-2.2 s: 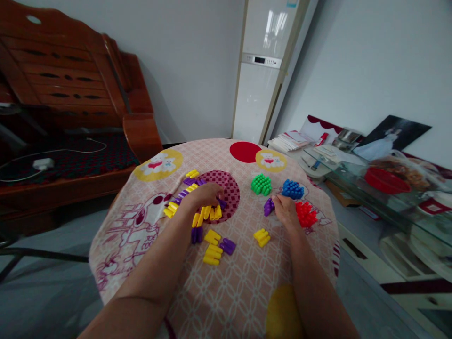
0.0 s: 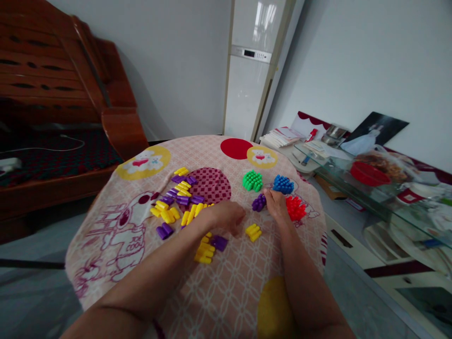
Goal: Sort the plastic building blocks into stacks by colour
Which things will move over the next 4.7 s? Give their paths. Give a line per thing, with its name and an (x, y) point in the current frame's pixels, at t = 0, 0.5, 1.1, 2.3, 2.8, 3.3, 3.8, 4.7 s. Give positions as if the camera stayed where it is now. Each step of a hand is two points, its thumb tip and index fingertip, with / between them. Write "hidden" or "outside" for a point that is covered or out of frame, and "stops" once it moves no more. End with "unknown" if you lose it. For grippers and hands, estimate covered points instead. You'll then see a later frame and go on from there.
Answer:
purple building block: (219, 242) (228, 233) (252, 189) (251, 197) (254, 199) (254, 198) (253, 198) (256, 201)
purple building block: (197, 199) (197, 199) (197, 199) (197, 199) (197, 199) (197, 199) (197, 199) (211, 190)
left hand: (235, 236)/(238, 227) (226, 243)/(229, 238) (253, 193)/(256, 191) (250, 200)/(254, 199) (251, 196)/(253, 195) (251, 200)/(256, 195) (251, 203)/(256, 195) (208, 190)/(208, 189)

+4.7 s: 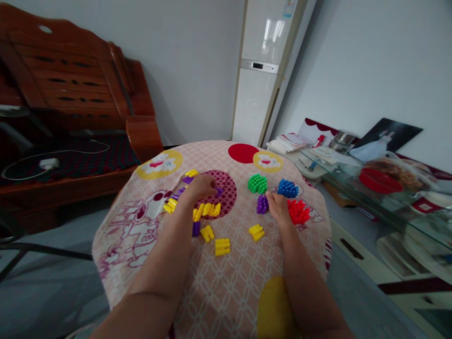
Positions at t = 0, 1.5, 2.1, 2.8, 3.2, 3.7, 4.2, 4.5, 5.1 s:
purple building block: (218, 191) (256, 200) (256, 200) hidden hidden hidden hidden hidden hidden
bunch of purple building blocks: hidden hidden (216, 194) (256, 201) stops
purple building block: hidden (199, 181) (221, 185) stops
left hand: (215, 191)/(215, 190) (193, 174)/(190, 168) (214, 192)/(216, 186) (251, 205)/(250, 201) (251, 215)/(250, 211) (255, 211)/(252, 212) (257, 213)/(254, 212) (255, 212)/(253, 212) (252, 213)/(250, 210)

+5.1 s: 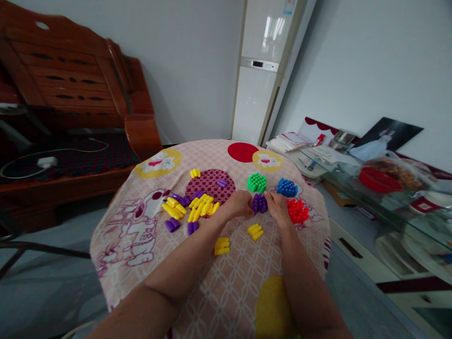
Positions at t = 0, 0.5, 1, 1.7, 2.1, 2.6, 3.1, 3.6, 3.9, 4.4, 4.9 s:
purple building block: (222, 183) (224, 185) (246, 189) (267, 210) (266, 210) (265, 211) (265, 211) (265, 211) hidden hidden hidden
purple building block: (198, 194) (198, 194) (198, 194) (198, 194) (198, 194) (198, 194) (200, 194) (231, 186) (255, 204) stops
left hand: (251, 211)/(249, 209) (223, 189)/(226, 184) (249, 195)/(252, 189) (263, 213)/(271, 215) (265, 214)/(271, 218) (249, 198)/(257, 195) (197, 197)/(198, 192) (230, 186)/(234, 185) (253, 202)/(257, 204) (261, 206)/(263, 210) (246, 191)/(244, 189)
right hand: (265, 192)/(265, 203) (270, 189)/(264, 200) (270, 188)/(263, 199) (275, 186)/(264, 198) (273, 185)/(263, 196) stops

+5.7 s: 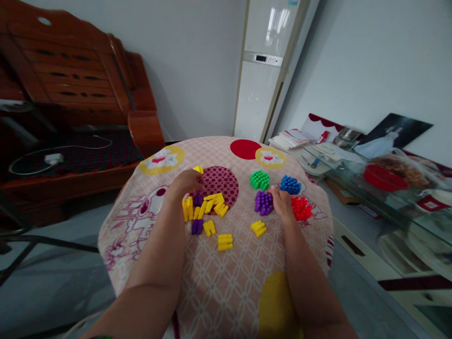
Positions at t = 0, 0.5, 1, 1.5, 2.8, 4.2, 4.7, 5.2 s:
purple building block: (226, 192) (250, 191) (251, 196) (254, 198) hidden hidden hidden hidden
purple building block: (198, 199) (197, 200) (197, 200) (197, 200) (255, 196) (255, 198) hidden hidden
purple building block: (197, 226) (197, 226) (197, 226) (197, 226) (197, 226) hidden (229, 192) (252, 200)
left hand: (200, 188)/(203, 185) (250, 195)/(252, 190) (251, 202)/(251, 197) (247, 196)/(250, 187) (251, 198)/(252, 197) (204, 232)/(209, 222) (232, 198)/(235, 197) (249, 194)/(251, 195)

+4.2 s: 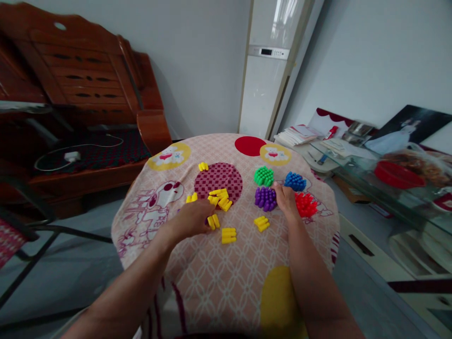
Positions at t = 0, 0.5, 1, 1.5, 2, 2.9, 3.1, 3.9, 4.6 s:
purple building block: hidden (233, 187) (256, 196) (255, 197) (255, 197) hidden hidden hidden hidden
purple building block: (182, 214) (182, 214) (182, 214) (182, 214) (182, 214) (261, 199) (260, 199) (256, 202) (256, 202)
yellow building block: (203, 167) (203, 167) (203, 167) (203, 167) (203, 167) (203, 167) (203, 167) (203, 167) (213, 173)
left hand: (209, 226)/(214, 217) (235, 192)/(238, 192) (253, 189)/(255, 191) (226, 179)/(226, 176) (185, 219)/(185, 212) (256, 204)/(261, 204) (252, 204)/(259, 201) (228, 186)/(231, 184) (214, 177)/(216, 171)
right hand: (276, 181)/(269, 192) (276, 181)/(269, 192) (275, 181)/(270, 191) (276, 182)/(270, 193) (275, 182)/(270, 191) (275, 182)/(270, 193) (275, 182)/(271, 195) (274, 183)/(270, 196) (277, 214)/(272, 219)

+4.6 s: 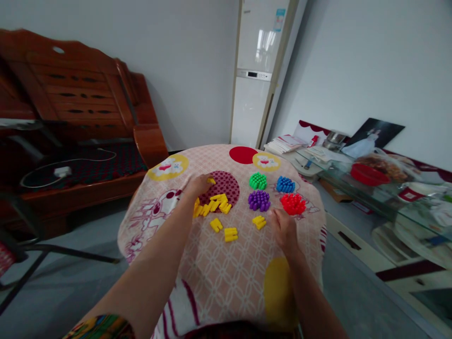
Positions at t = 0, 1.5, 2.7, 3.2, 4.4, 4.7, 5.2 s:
yellow building block: (259, 222) (270, 224) (274, 217) stops
yellow building block: (231, 234) (231, 234) (267, 229) (264, 219) (269, 220) stops
yellow building block: hidden (235, 217) (235, 217) (235, 217) (238, 212) (238, 210) (245, 211)
left hand: (212, 184)/(214, 179) (219, 207)/(223, 201) (262, 224)/(269, 223) (265, 225)/(263, 222) (249, 208)/(249, 201) (239, 212)/(240, 202) (241, 206)/(244, 199)
right hand: (272, 212)/(268, 217) (276, 225)/(269, 219) (276, 221)/(274, 220) (278, 221)/(275, 219) (282, 220)/(279, 228) stops

